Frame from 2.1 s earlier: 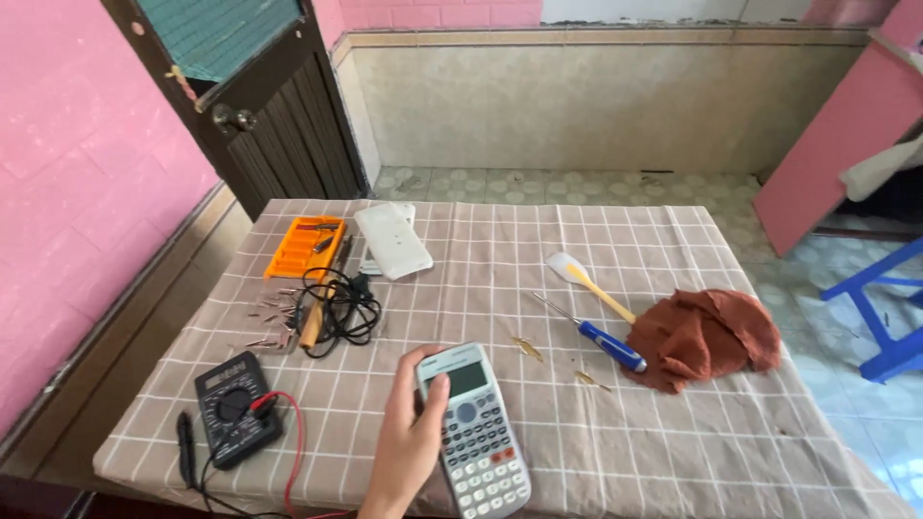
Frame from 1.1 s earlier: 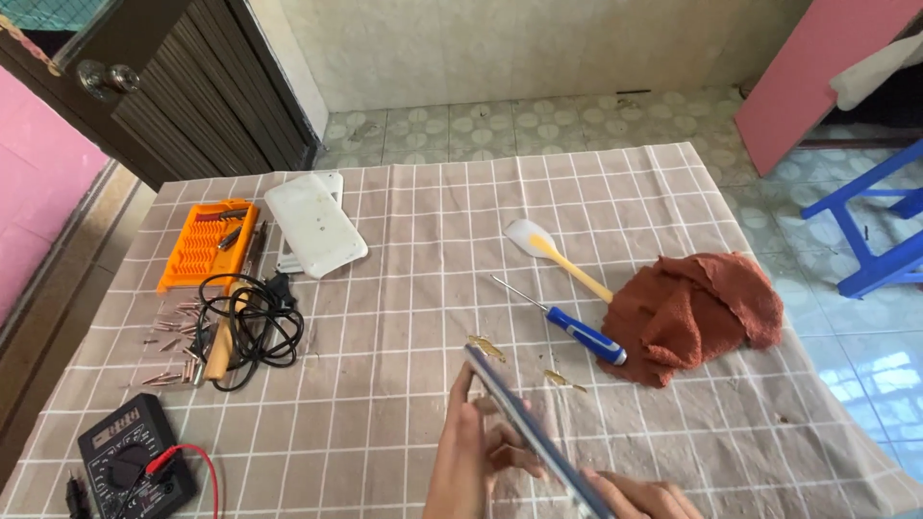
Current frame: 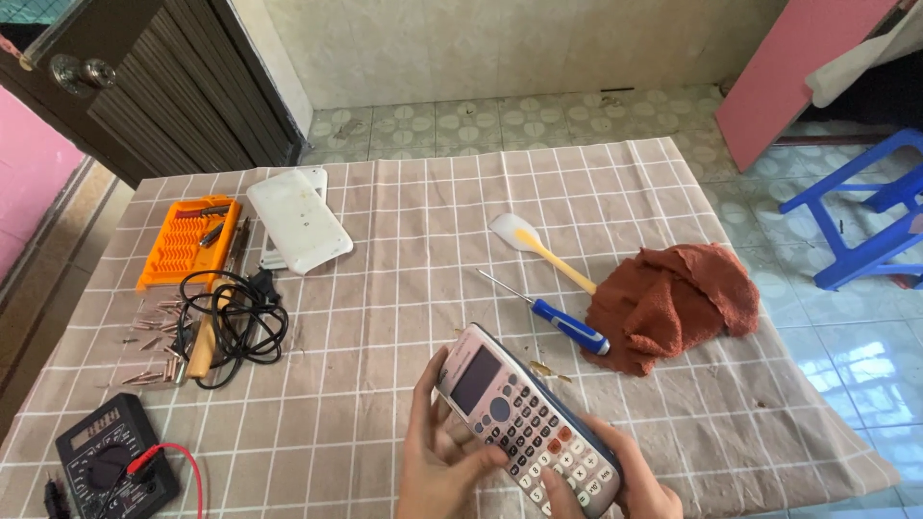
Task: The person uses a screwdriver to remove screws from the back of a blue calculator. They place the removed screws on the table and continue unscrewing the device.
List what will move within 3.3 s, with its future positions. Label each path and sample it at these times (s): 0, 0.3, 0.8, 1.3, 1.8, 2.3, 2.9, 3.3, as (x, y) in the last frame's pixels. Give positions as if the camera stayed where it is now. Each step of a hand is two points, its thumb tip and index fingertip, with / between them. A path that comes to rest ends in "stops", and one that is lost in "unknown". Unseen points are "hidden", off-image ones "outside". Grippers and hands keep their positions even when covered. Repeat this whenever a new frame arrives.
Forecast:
blue-backed scientific calculator: (528, 424) (519, 426) (525, 419) (494, 428) (453, 431) (455, 429) (472, 418) (466, 420)
left hand: (512, 447)/(438, 353) (526, 457)/(428, 343) (536, 490)/(437, 353) (489, 467)/(440, 350) (451, 423)/(445, 374) (439, 416)/(458, 374) (426, 400)/(478, 376) (423, 395)/(459, 377)
right hand: (542, 476)/(576, 425) (547, 472)/(564, 450) (551, 487)/(554, 417) (514, 508)/(509, 436) (484, 493)/(480, 443) (500, 502)/(479, 459) (513, 504)/(522, 432) (518, 511)/(515, 438)

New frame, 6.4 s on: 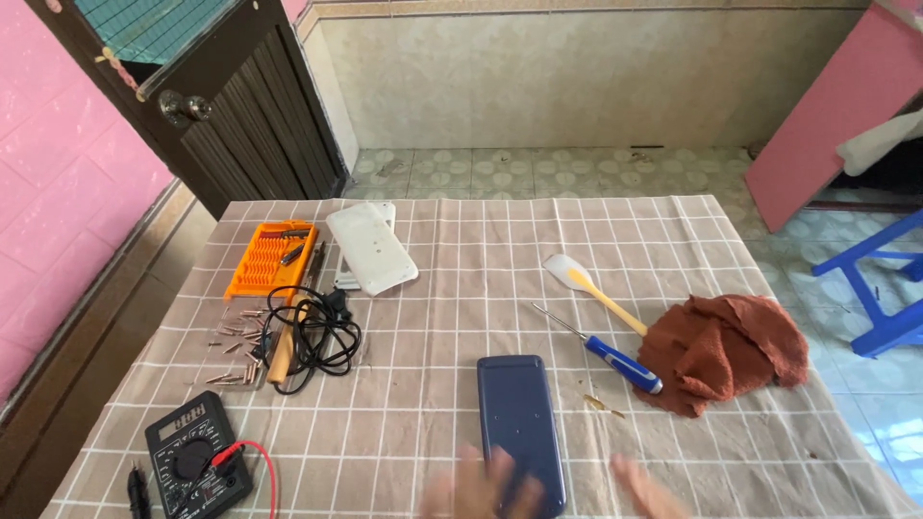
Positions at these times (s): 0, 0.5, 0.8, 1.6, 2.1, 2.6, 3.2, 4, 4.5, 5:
blue-backed scientific calculator: (519, 432) (522, 421) (521, 426) (506, 421) stops
blue-handled screwdriver: (607, 355) (607, 355) (607, 366) (765, 445) (707, 470) (647, 465) (571, 467) (559, 485) (602, 461) (599, 471)
left hand: (499, 496)/(516, 457) (570, 503)/(547, 429) (563, 509)/(540, 426) (546, 491)/(529, 419) (542, 494)/(522, 420) stops
right hand: outside/(633, 448) (622, 392)/(645, 356) (629, 396)/(641, 371) (830, 417)/(795, 387) (711, 426)/(703, 501) (642, 425)/(647, 489) (582, 438)/(581, 461) (574, 496)/(537, 471) (593, 464)/(608, 423) (585, 458)/(605, 437)

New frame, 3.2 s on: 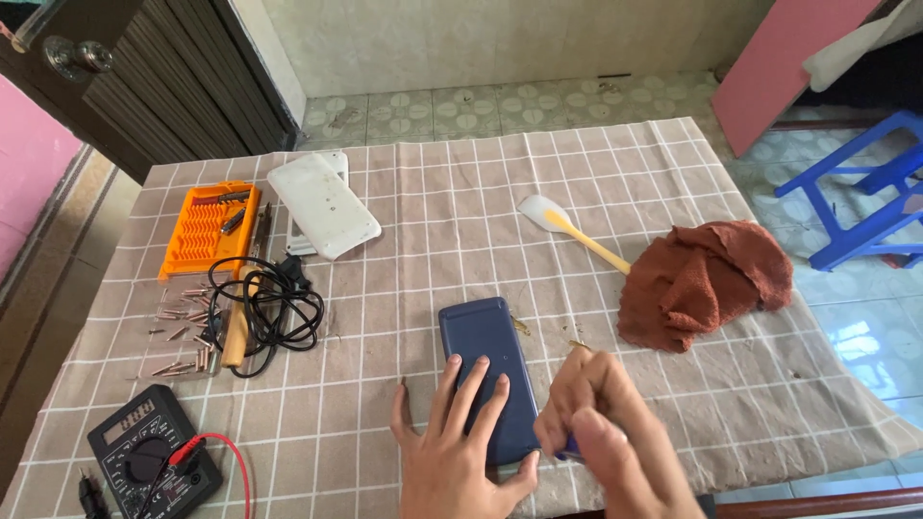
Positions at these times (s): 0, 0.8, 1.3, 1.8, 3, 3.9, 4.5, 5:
blue-handled screwdriver: (571, 445) (558, 465) (600, 426) (600, 442) (603, 433) (598, 435) (600, 422) (594, 433)
right hand: (583, 416)/(581, 436) (578, 482)/(532, 450) (591, 431)/(605, 386) (584, 430)/(605, 405) (591, 434)/(614, 392) (582, 435)/(606, 400) (611, 433)/(603, 390) (583, 441)/(593, 401)

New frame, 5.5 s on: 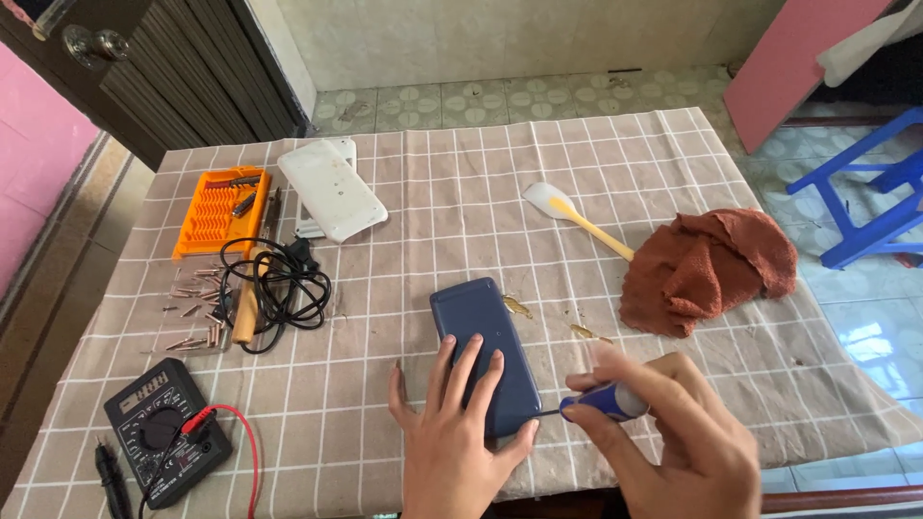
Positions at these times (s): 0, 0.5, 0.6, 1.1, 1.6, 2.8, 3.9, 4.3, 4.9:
blue-handled screwdriver: (597, 404) (601, 385) (626, 390) (564, 426) (542, 412) (489, 141) (678, 449) (613, 421) (577, 410)
left hand: (534, 422)/(501, 359) (532, 422)/(501, 360) (533, 423)/(500, 360) (534, 421)/(499, 358) (530, 420)/(499, 358) (495, 372)/(499, 360) (502, 444)/(503, 386) (505, 442)/(509, 402) (506, 436)/(509, 402)
right hand: (566, 406)/(604, 345) (569, 394)/(581, 399) (590, 402)/(610, 408) (553, 437)/(543, 416) (528, 428)/(543, 414) (477, 169)/(499, 167) (714, 465)/(713, 397) (655, 425)/(645, 389) (609, 424)/(596, 381)

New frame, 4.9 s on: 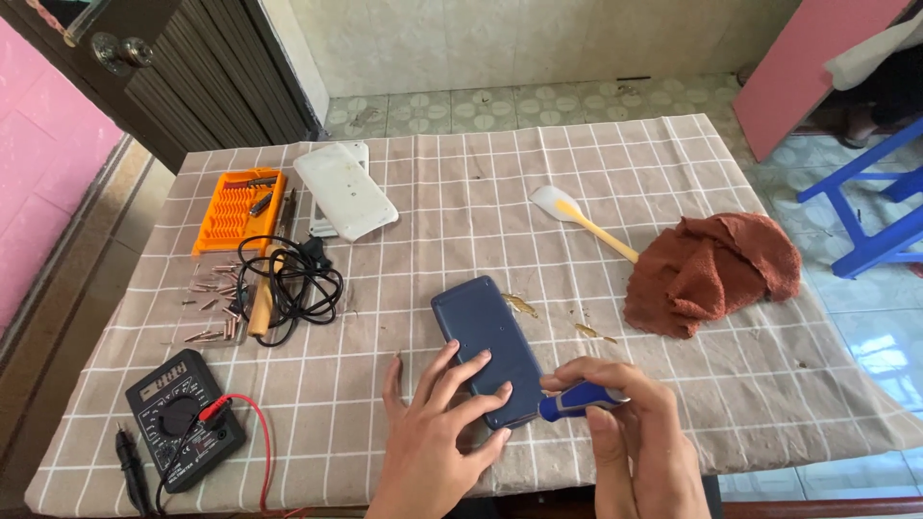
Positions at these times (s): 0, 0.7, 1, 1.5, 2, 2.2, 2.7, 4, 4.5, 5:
blue-handled screwdriver: (574, 402) (554, 427) (551, 429) (548, 422) (542, 425) (540, 423) (525, 416) (533, 410) (524, 407) (532, 399)
left hand: (508, 431)/(511, 399) (508, 432)/(509, 397) (507, 432)/(509, 397) (507, 432)/(510, 396) (509, 431)/(509, 396) (509, 430)/(508, 397) (537, 422)/(555, 412) (530, 419)/(543, 404) (506, 399)/(552, 404) (506, 406)/(533, 410)
right hand: (604, 415)/(592, 375) (560, 448)/(546, 419) (543, 438)/(547, 390) (559, 424)/(565, 399) (537, 431)/(546, 395) (544, 435)/(541, 397) (555, 432)/(531, 388) (508, 426)/(509, 388) (517, 430)/(494, 386) (533, 408)/(514, 372)

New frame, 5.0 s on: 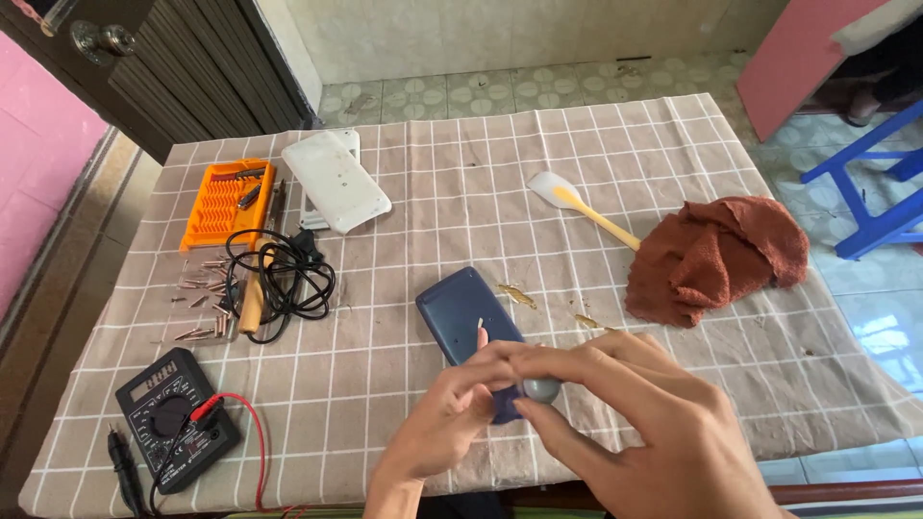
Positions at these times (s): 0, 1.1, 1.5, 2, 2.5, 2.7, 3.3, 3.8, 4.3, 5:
blue-handled screwdriver: (528, 392) (534, 366) (539, 387) (533, 395) (537, 375) (532, 380) (531, 397) (542, 384) (542, 389) (536, 382)
left hand: (501, 400)/(530, 402) (532, 411)/(517, 402) (525, 403)/(544, 391) (524, 399)/(548, 411) (513, 402)/(537, 373) (519, 402)/(535, 395) (512, 410)/(550, 395) (520, 401)/(553, 399) (520, 406)/(536, 392) (519, 403)/(537, 406)
right hand: (528, 403)/(507, 365) (503, 383)/(499, 353) (507, 406)/(497, 388) (538, 417)/(510, 363) (525, 390)/(518, 355) (514, 404)/(503, 339) (529, 425)/(485, 365) (535, 401)/(511, 363) (531, 406)/(516, 368) (528, 403)/(495, 343)

